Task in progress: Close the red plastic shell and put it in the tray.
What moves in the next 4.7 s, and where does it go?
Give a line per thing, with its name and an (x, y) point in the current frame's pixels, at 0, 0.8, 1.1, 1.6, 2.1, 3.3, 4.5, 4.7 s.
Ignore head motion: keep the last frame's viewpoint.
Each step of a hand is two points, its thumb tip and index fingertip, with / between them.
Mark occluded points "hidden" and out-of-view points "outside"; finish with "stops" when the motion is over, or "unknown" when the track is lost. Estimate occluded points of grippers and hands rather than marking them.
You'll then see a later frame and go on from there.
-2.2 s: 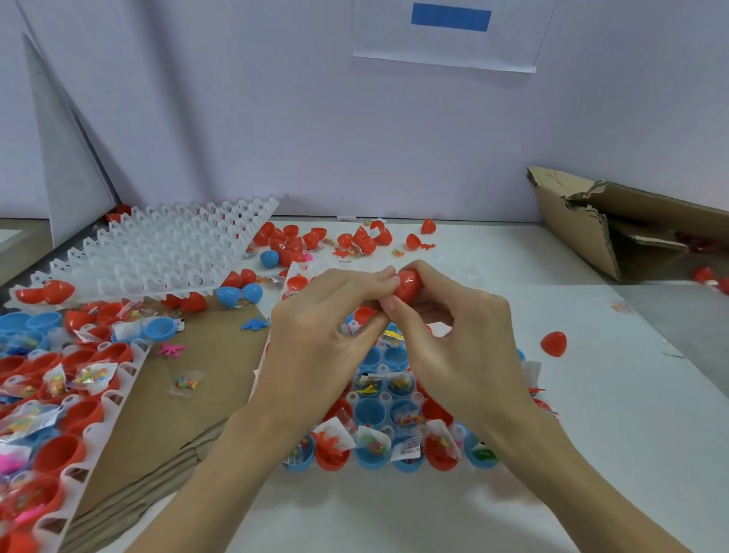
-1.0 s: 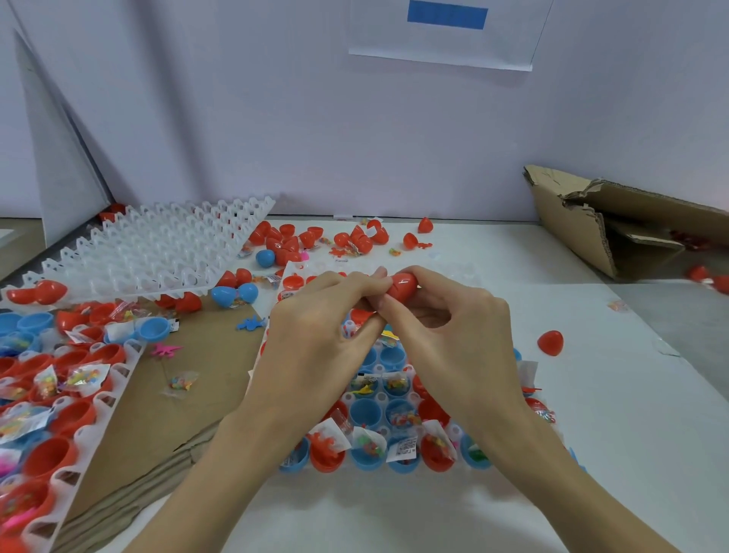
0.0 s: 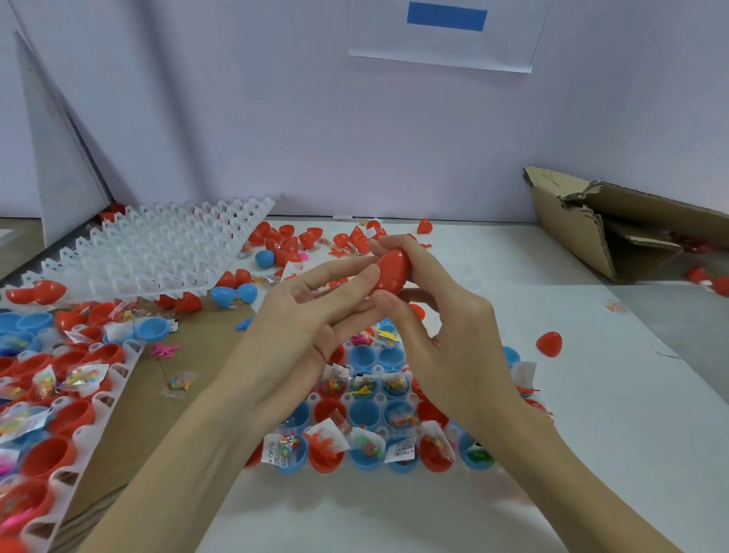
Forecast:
left hand: (368, 274)/(379, 262) (369, 267)/(391, 276) (393, 305)/(391, 276) (400, 301)/(408, 268) (387, 285)/(393, 277) (372, 282)/(386, 276) (374, 283)/(388, 284) (365, 269)/(387, 277)
right hand: (379, 289)/(387, 238) (372, 300)/(394, 253) (372, 307)/(389, 260) (381, 312)/(401, 247) (377, 297)/(394, 243) (373, 301)/(384, 247) (384, 295)/(391, 248) (384, 298)/(384, 250)

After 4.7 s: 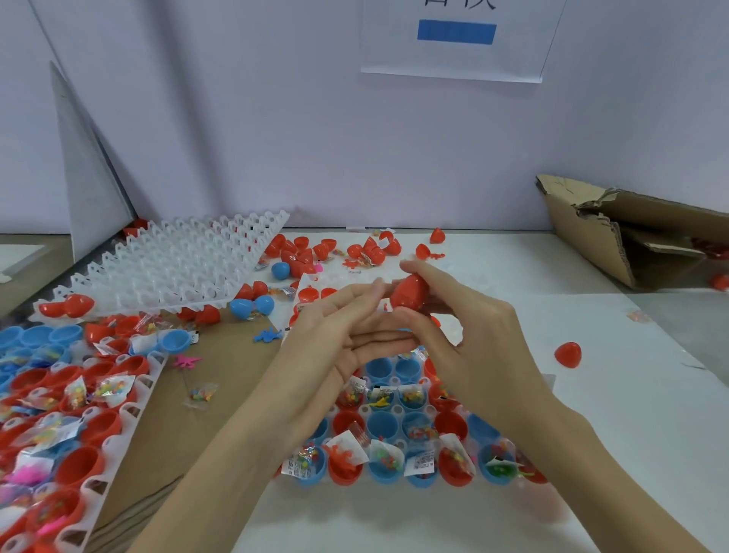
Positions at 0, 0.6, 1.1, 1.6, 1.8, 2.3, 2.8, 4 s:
red plastic egg shell: (409, 293) (403, 259) (365, 226) stops
red plastic egg shell: hidden (371, 299) (371, 299) (376, 284) (379, 286) (372, 288) (367, 289) (371, 276)
left hand: (382, 282)/(403, 289) (263, 245)/(299, 262) (241, 246)/(279, 261) (270, 253)/(292, 257) (357, 311)/(358, 257) (372, 298)/(370, 280) (375, 301)/(357, 279) (369, 287)/(370, 271)
right hand: (400, 310)/(399, 263) (390, 250)/(380, 263) (392, 267)/(380, 264) (389, 260)/(386, 259) (394, 259)/(389, 263) (401, 277)/(399, 274) (374, 295)/(369, 268) (379, 276)/(378, 254)

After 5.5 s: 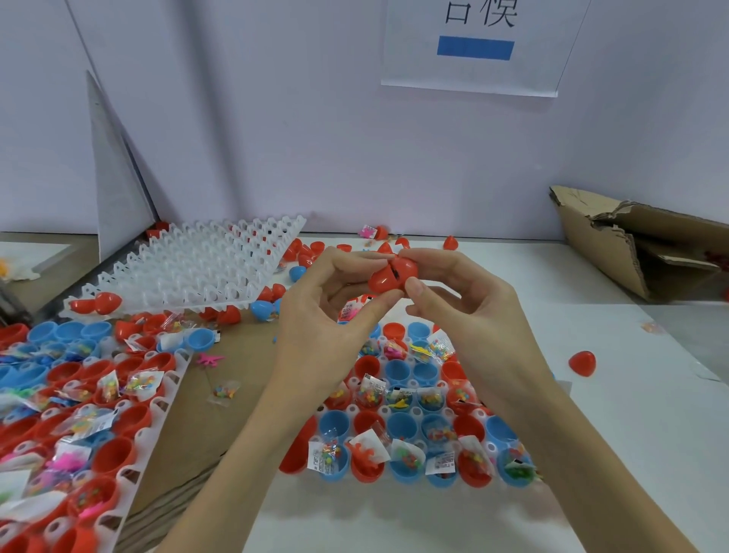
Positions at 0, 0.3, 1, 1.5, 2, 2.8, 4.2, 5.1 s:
red plastic egg shell: (393, 275) (391, 277) (386, 279) (404, 291) (391, 278) (393, 275) (392, 282) (404, 285)
left hand: (401, 294)/(383, 265) (401, 296)/(385, 266) (391, 297)/(381, 266) (385, 311)/(381, 273) (397, 292)/(384, 265) (404, 293)/(385, 266) (388, 300)/(377, 268) (389, 306)/(389, 283)
right hand: (408, 277)/(404, 253) (408, 281)/(405, 253) (378, 300)/(390, 252) (384, 299)/(386, 276) (415, 281)/(409, 261) (420, 277)/(415, 250) (383, 297)/(386, 264) (378, 297)/(396, 259)

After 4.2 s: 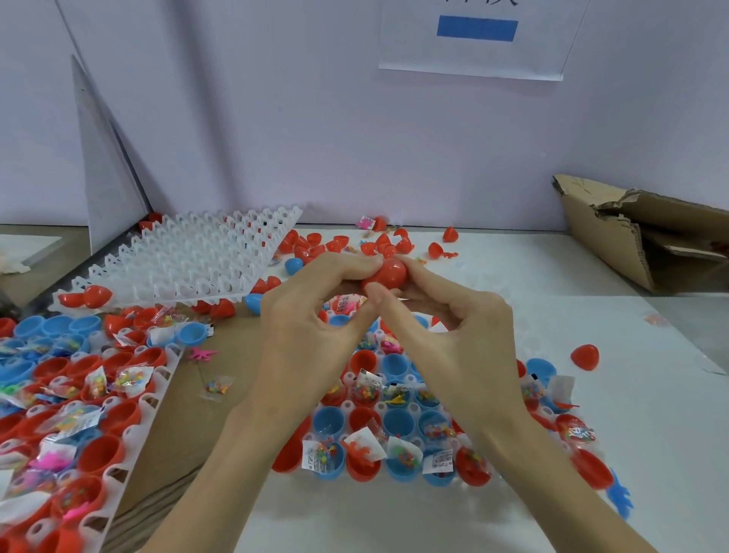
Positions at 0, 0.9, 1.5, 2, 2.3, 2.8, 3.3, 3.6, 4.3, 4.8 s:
red plastic egg shell: (388, 274) (400, 277) (404, 281) (397, 274) (387, 262) (389, 264) (388, 269) (387, 271) (391, 279) (387, 268)
left hand: (384, 293)/(373, 259) (386, 299)/(385, 275) (390, 308)/(394, 278) (390, 291)/(388, 255) (393, 277)/(388, 246) (390, 286)/(382, 243) (396, 294)/(379, 252) (393, 292)/(380, 248) (395, 296)/(377, 257) (387, 286)/(381, 243)
right hand: (378, 290)/(381, 255) (373, 290)/(392, 250) (375, 292)/(388, 264) (370, 287)/(393, 241) (405, 267)/(403, 234) (411, 269)/(405, 242) (417, 269)/(406, 248) (412, 271)/(405, 246) (418, 272)/(401, 258) (403, 281)/(398, 253)

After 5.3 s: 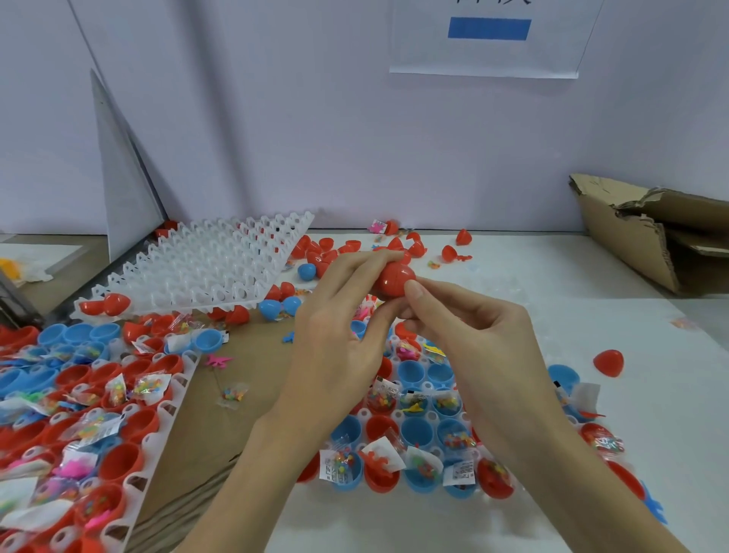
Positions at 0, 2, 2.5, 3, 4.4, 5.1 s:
red plastic egg shell: (394, 279) (423, 299) (570, 169) hidden hidden hidden
left hand: (397, 291)/(393, 252) (448, 327)/(478, 315) (339, 247)/(373, 260) (283, 244)/(331, 267) (380, 309)/(392, 302) (374, 304)/(386, 297)
right hand: (417, 283)/(409, 273) (421, 256)/(392, 325) (573, 157)/(551, 161) (477, 235)/(461, 231) (382, 282)/(377, 282) (386, 300)/(378, 288)

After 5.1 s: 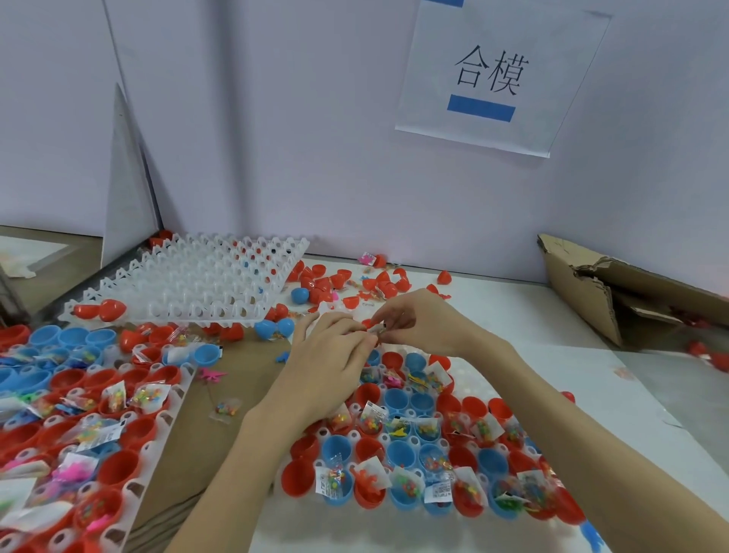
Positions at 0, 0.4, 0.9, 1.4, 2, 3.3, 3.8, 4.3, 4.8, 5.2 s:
red plastic egg shell: (372, 327) (372, 325) (400, 330) (409, 325) (415, 324) (408, 318) (403, 314) (412, 321) (420, 316) (424, 320)
left hand: (368, 334)/(378, 328) (382, 339)/(377, 316) (410, 341)/(406, 308) (405, 336)/(401, 318) (402, 334)/(411, 306) (399, 315)/(395, 299) (401, 316)/(388, 298) (415, 323)/(401, 300) (408, 314)/(407, 301) (411, 315)/(410, 304)
right hand: (377, 330)/(370, 319) (382, 321)/(390, 312) (407, 323)/(405, 317) (427, 319)/(410, 302) (424, 319)/(408, 293) (415, 320)/(408, 291) (400, 334)/(402, 287) (399, 336)/(419, 292) (402, 328)/(423, 284) (405, 333)/(433, 284)

